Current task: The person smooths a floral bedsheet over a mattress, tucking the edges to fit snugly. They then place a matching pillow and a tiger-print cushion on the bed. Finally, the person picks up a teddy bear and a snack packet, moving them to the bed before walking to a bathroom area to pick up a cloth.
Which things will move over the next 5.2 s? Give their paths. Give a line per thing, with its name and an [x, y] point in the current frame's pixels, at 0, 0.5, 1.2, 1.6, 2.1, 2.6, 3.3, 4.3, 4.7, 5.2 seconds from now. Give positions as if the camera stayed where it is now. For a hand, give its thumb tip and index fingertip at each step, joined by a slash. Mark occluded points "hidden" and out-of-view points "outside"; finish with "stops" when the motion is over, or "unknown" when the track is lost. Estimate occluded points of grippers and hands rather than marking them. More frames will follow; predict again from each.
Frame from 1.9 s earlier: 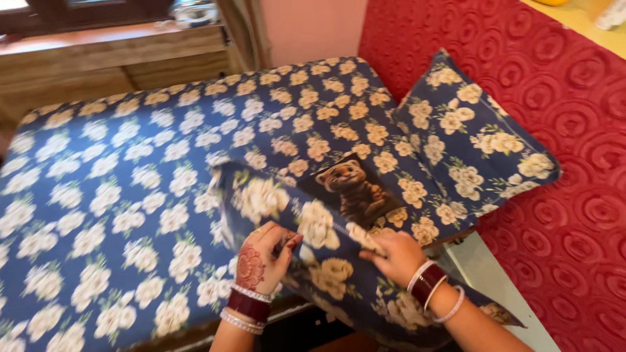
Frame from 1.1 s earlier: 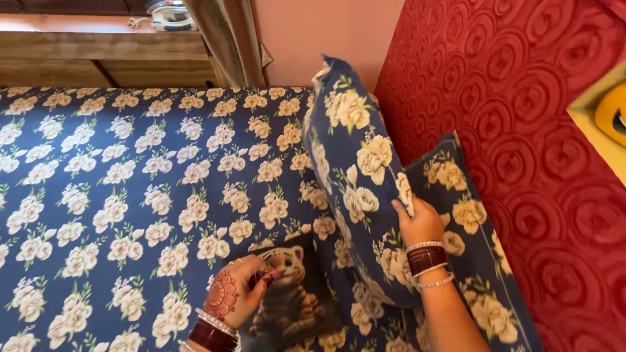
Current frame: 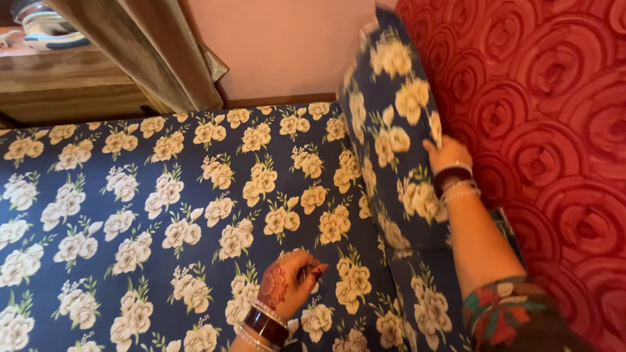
blue floral pillow: [396, 139] [409, 142] [415, 171] stops
blue floral pillow: [438, 298] [438, 298] [480, 340] outside outside outside stops
tiger-print cushion: outside outside outside outside outside outside outside [388, 257] [384, 255] [388, 281]
left hand: [324, 268]/[314, 273] [312, 266]/[300, 270] [306, 331]/[300, 329] outside outside outside outside outside outside outside
right hand: [425, 142]/[436, 144] [439, 148]/[460, 137] [486, 294]/[538, 286] outside outside/[542, 336] [440, 278]/[440, 240] outside [426, 325]/[436, 314] [410, 280]/[427, 265] [404, 308]/[445, 274]

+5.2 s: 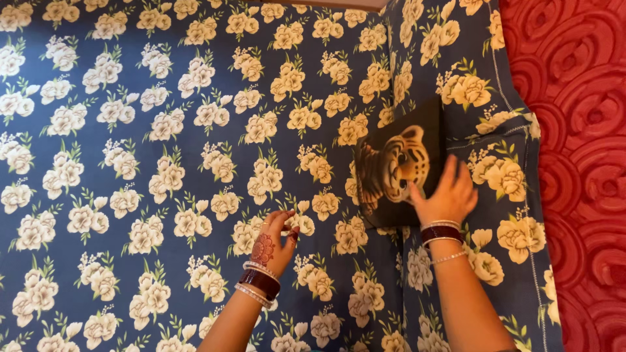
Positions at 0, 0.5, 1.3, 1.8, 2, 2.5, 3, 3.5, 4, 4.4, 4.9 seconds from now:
left hand: [299, 230]/[294, 213] [296, 235]/[291, 219] [272, 280]/[265, 261] outside outside outside outside outside outside outside outside
right hand: [411, 183]/[454, 156] [390, 167]/[404, 139] [341, 205]/[362, 176] outside/[134, 332] outside outside outside outside outside outside outside

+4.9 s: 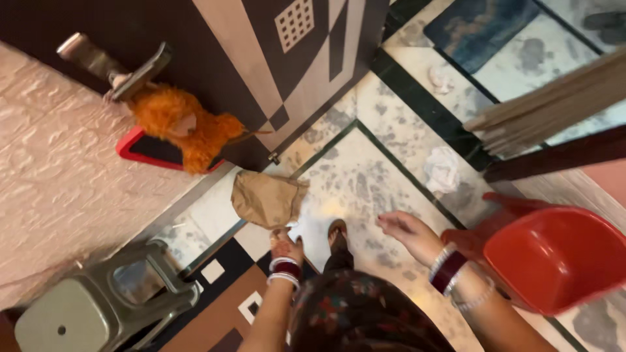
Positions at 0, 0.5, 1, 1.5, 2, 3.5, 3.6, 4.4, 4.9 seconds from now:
brown paper bag: [267, 198] [267, 198] [267, 198] [272, 192] [321, 175] [448, 33] [445, 36] [422, 32] [418, 41]
large crumpled white cloth: [442, 170] [442, 170] [442, 170] [454, 164] [406, 153] [454, 34] [452, 35] [437, 30] [432, 33]
small crumpled white tissue: [442, 78] [442, 78] [442, 78] [442, 78] [442, 78] [442, 78] [442, 78] [456, 59] [424, 41]
left hand: [300, 243]/[286, 231] [308, 219]/[304, 208] [289, 215]/[270, 200] [283, 203]/[268, 193] [305, 186]/[299, 177] [418, 57]/[415, 49] [413, 59]/[411, 50] [392, 66]/[387, 51] [389, 77]/[382, 67]
right hand: [385, 230]/[380, 224] [369, 178]/[366, 178] [425, 198]/[430, 192] [435, 186]/[445, 183] [420, 173]/[413, 172] [476, 92]/[475, 94] [474, 90]/[475, 92] [457, 70]/[458, 76] [433, 49]/[434, 50]

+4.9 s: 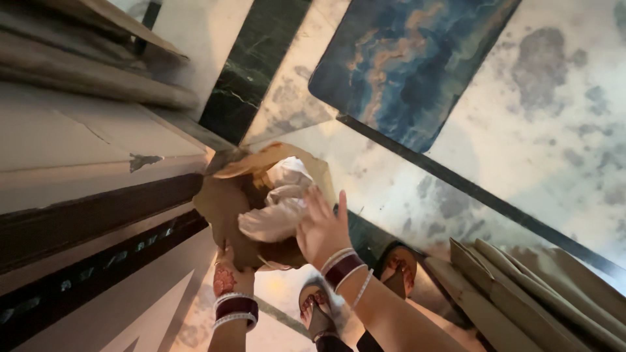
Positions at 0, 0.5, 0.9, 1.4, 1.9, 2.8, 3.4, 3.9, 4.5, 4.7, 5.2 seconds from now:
brown paper bag: [264, 207] [351, 183] [616, 180] outside outside hidden hidden hidden hidden hidden hidden
large crumpled white cloth: [288, 181] [368, 191] outside outside outside hidden hidden hidden hidden hidden hidden
small crumpled white tissue: [272, 220] [334, 177] hidden hidden hidden hidden hidden hidden hidden hidden hidden
left hand: [245, 266]/[228, 239] [323, 245]/[299, 208] [472, 230]/[488, 191] [478, 254]/[498, 228] [542, 262]/[528, 207] unknown
right hand: [299, 225]/[304, 223] [423, 211]/[429, 192] [603, 266]/[604, 254] [603, 340]/[596, 333] [563, 263]/[551, 253] unknown

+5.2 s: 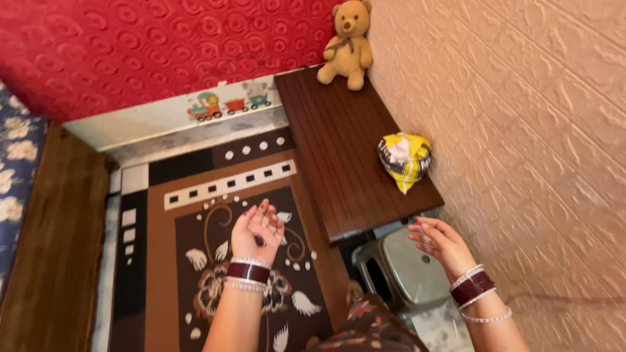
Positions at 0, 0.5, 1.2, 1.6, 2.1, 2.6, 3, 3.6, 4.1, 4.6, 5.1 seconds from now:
yellow plastic packet: [406, 159] [406, 150] [405, 152] [370, 146] [282, 128] [209, 139] [194, 134] [210, 91] [242, 35] [252, 32] [283, 20]
left hand: [253, 208]/[264, 205] [287, 136]/[295, 136] [264, 139]/[274, 139] [273, 132]/[274, 130] [308, 147]/[294, 147] [205, 136]/[201, 131] [170, 113]/[165, 110] [204, 21]/[206, 9] outside/[232, 1] outside/[266, 2] outside
right hand: [428, 227]/[418, 221] [401, 157]/[400, 157] [401, 135]/[401, 135] [383, 127]/[380, 128] [294, 79]/[285, 81] [202, 89]/[197, 92] [197, 78]/[192, 81] [216, 64]/[214, 60] outside outside outside

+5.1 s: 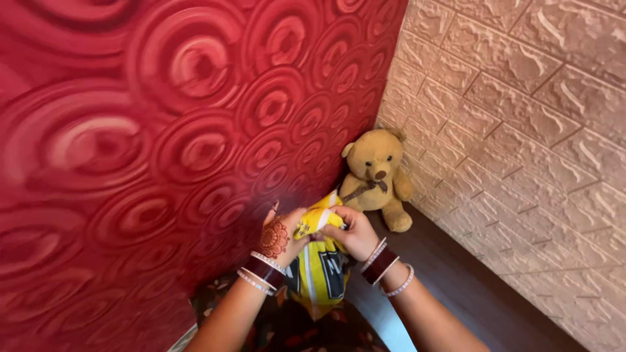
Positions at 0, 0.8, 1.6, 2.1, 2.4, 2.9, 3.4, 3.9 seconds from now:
yellow plastic packet: [318, 259] [315, 226] [286, 264] [262, 295] [236, 323] outside outside outside
tan teddy bear: [375, 181] [374, 176] [375, 174] [374, 175] [352, 202] outside outside outside
left hand: [310, 238]/[309, 209] [301, 206]/[296, 212] [263, 247]/[259, 255] [230, 291]/[228, 296] [199, 325]/[197, 331] outside outside unknown
right hand: [324, 228]/[319, 221] [378, 166]/[378, 175] [381, 166]/[379, 172] [380, 165]/[383, 170] [360, 205]/[361, 206] [218, 332]/[216, 322] outside outside

